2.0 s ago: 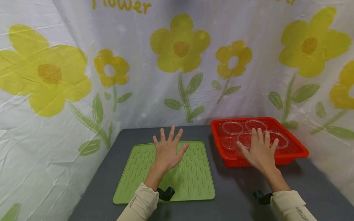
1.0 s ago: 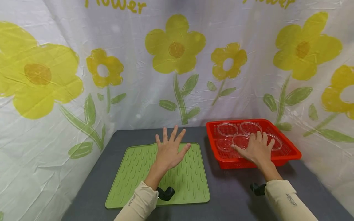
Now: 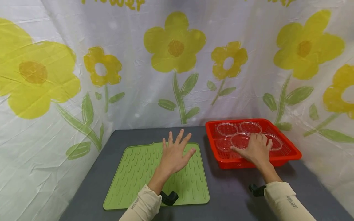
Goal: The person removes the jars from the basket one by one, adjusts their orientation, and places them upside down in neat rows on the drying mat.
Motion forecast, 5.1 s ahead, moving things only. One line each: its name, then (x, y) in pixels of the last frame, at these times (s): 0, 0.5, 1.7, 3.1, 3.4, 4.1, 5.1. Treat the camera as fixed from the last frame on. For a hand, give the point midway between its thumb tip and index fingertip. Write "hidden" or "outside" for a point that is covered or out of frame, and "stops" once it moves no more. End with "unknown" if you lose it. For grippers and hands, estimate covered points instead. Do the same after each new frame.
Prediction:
clear plastic jar: (240, 148) (237, 141) (207, 144) (201, 143) (199, 146) (200, 151) (192, 153)
right hand: (238, 142) (234, 134) (202, 137) (199, 143) (197, 146) (197, 153) (199, 155)

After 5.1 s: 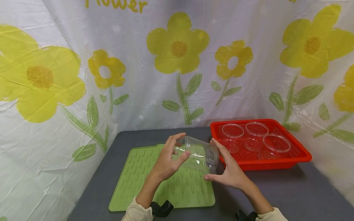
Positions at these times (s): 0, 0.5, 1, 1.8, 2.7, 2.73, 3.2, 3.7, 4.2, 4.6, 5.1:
clear plastic jar: (197, 155) (194, 156) (195, 155) (191, 158) (189, 151) (189, 151) (189, 151) (188, 152) (184, 153) (179, 151) (165, 152)
left hand: (185, 143) (180, 144) (182, 146) (192, 161) (181, 154) (181, 154) (179, 153) (178, 153) (159, 148) (139, 154) (138, 174)
right hand: (204, 157) (201, 158) (199, 156) (195, 156) (195, 148) (195, 147) (194, 148) (189, 148) (185, 147) (179, 145) (165, 144)

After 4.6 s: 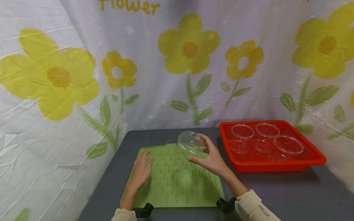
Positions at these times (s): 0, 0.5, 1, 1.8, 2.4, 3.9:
clear plastic jar: (189, 151) (174, 151) (167, 153) (156, 154) stops
left hand: (149, 153) (148, 173) stops
right hand: (190, 145) (175, 143) (167, 145) (155, 145) (154, 146) (188, 146)

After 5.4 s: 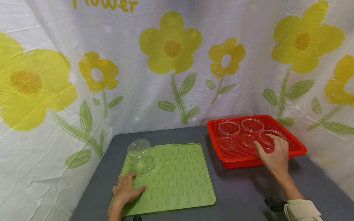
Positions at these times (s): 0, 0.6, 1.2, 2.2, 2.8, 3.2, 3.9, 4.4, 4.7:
clear plastic jar: (269, 145) (269, 145) (267, 145) (269, 141) (268, 141) (267, 139) (259, 137) (245, 138) (232, 139)
left hand: (139, 179) (139, 179) (139, 179) (139, 179) (138, 179) (139, 179) (137, 167) (150, 157) (167, 152)
right hand: (256, 139) (273, 140) (268, 140) (271, 136) (271, 133) (267, 131) (259, 128) (245, 129) (231, 130)

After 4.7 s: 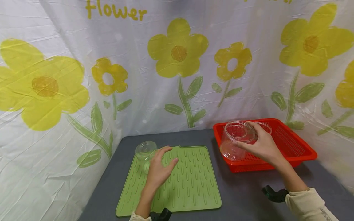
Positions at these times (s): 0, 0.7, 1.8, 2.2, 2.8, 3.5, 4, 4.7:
clear plastic jar: (237, 141) (211, 149) (200, 157) (197, 155) (198, 156) (199, 162) (198, 164) (195, 163)
left hand: (172, 153) (196, 150) (194, 151) (187, 150) (188, 152) (191, 152) (196, 154) (187, 153)
right hand: (236, 132) (209, 140) (202, 148) (202, 154) (199, 156) (198, 163) stops

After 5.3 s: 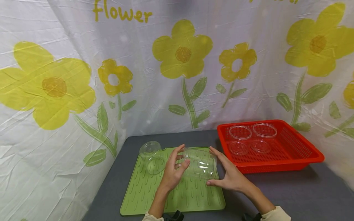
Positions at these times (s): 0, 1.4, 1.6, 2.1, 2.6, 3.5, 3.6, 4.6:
left hand: (184, 152) (199, 166) (200, 169) (200, 169) (197, 166) (192, 160) (192, 160) (183, 161)
right hand: (204, 164) (203, 166) (203, 166) (203, 165) (204, 162) (203, 159) (202, 159) (200, 158)

